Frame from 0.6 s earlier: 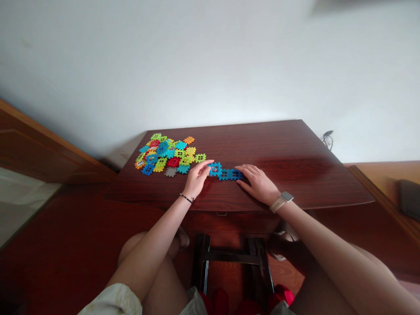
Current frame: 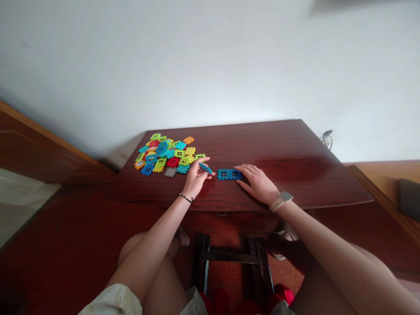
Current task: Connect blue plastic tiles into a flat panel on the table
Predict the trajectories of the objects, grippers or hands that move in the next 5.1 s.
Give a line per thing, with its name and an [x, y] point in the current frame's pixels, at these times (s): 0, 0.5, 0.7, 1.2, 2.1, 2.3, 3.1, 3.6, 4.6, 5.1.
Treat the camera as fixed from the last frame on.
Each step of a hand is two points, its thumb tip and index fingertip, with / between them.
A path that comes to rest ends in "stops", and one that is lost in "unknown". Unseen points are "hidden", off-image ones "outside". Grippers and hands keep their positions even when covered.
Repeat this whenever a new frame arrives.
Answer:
light blue plastic tile: [206, 169] [207, 168] [207, 171] [212, 175] stops
left hand: [210, 171]/[209, 161] [210, 169]/[207, 165] [209, 170]/[208, 161] [213, 173]/[211, 170] [215, 174]/[212, 172] [214, 174]/[212, 172] [214, 174]/[212, 173] [214, 174]/[215, 173] [210, 182]/[215, 179] [209, 182]/[213, 179]
right hand: [238, 181]/[233, 168] [239, 180]/[234, 169] [240, 179]/[234, 169] [240, 179]/[233, 170] [240, 180]/[233, 172] [240, 180]/[233, 172] [240, 180]/[233, 174] [240, 180]/[233, 173] [245, 178]/[238, 172] [245, 180]/[240, 175]

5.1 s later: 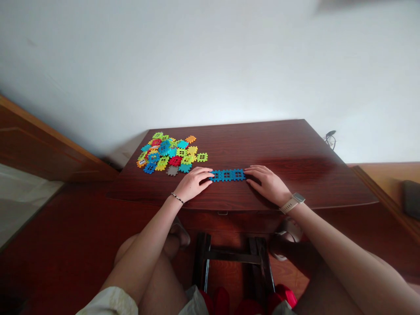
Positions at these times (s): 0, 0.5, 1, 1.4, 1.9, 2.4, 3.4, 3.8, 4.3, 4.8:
left hand: [211, 181]/[215, 178] [213, 181]/[217, 179] [216, 181]/[219, 179] [217, 181]/[223, 178] [221, 182]/[227, 172] [223, 180]/[228, 171] [225, 175]/[224, 172] [227, 175]/[224, 175] stops
right hand: [248, 180]/[242, 174] [249, 178]/[242, 174] [249, 178]/[243, 176] [249, 178]/[243, 178] [250, 178]/[243, 168] [244, 179]/[240, 176] [241, 173]/[240, 173] [240, 174]/[240, 177] stops

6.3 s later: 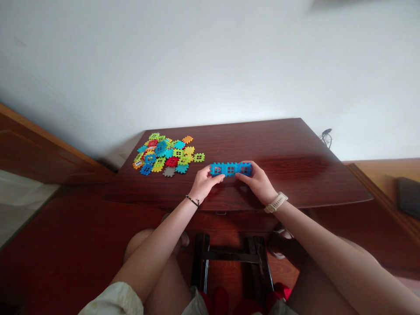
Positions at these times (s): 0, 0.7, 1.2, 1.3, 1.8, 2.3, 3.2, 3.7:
left hand: [226, 176]/[221, 172] [225, 177]/[219, 166] [221, 181]/[221, 168] [220, 182]/[222, 170] [220, 180]/[220, 170] [195, 164]/[193, 158] [155, 167]/[154, 161] [164, 159]/[161, 151]
right hand: [235, 174]/[240, 167] [235, 175]/[240, 162] [245, 178]/[240, 167] [246, 178]/[240, 168] [246, 178]/[239, 168] [241, 185]/[233, 178] stops

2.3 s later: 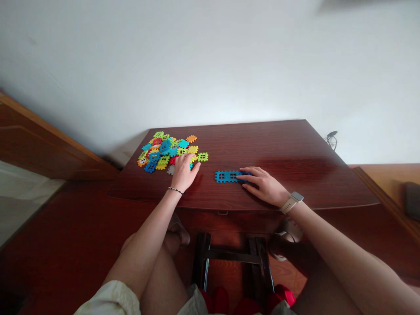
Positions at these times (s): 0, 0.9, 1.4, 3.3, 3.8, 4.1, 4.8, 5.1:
blue plastic tile: [165, 146] [165, 146] [165, 146] [160, 153] [162, 152] [158, 157] [158, 165] [153, 161]
left hand: [198, 163]/[197, 157] [159, 165]/[158, 159] [168, 158]/[165, 149] [163, 156]/[162, 151] [165, 155]/[163, 149] [162, 161]/[156, 155] [162, 169]/[157, 163] [153, 164]/[150, 161]
right hand: [244, 185]/[236, 178] [244, 185]/[236, 178] [244, 185]/[236, 178] [244, 184]/[237, 176] [245, 182]/[240, 168] [245, 182]/[242, 163] stops

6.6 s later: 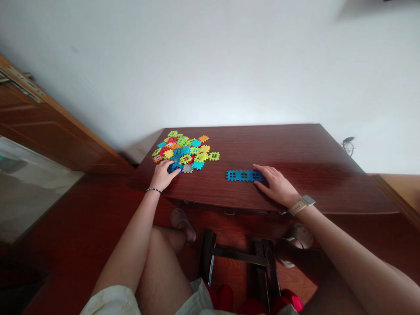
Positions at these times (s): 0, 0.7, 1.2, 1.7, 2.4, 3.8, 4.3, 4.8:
dark blue plastic tile: [175, 168] [175, 171] [181, 175] [180, 174] [203, 165] [224, 163] [229, 166] [230, 167]
left hand: [179, 170]/[176, 163] [172, 170]/[170, 165] [176, 174]/[173, 167] [182, 180]/[178, 173] [203, 167]/[199, 160] [223, 170]/[221, 159] [226, 169]/[226, 162] [226, 170]/[225, 164]

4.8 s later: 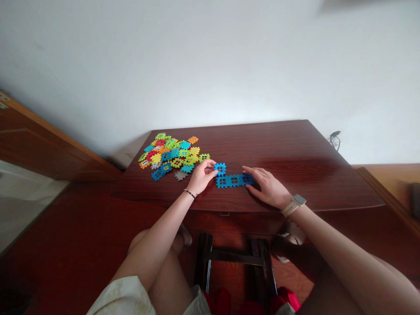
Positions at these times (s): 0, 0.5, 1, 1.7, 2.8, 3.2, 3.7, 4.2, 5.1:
dark blue plastic tile: [220, 170] [227, 171] [234, 175] [251, 169] [249, 171] [246, 171] stops
left hand: [217, 172]/[216, 166] [225, 175]/[222, 167] [230, 180]/[231, 169] [233, 189]/[236, 177] [233, 190]/[237, 177] [233, 189]/[236, 177] [232, 189]/[236, 177] [233, 189]/[236, 177] [233, 189]/[237, 180]
right hand: [248, 185]/[241, 167] [242, 179]/[238, 164] [239, 176]/[234, 169] [256, 169]/[251, 164] [253, 171]/[249, 165] [250, 171]/[245, 166] stops

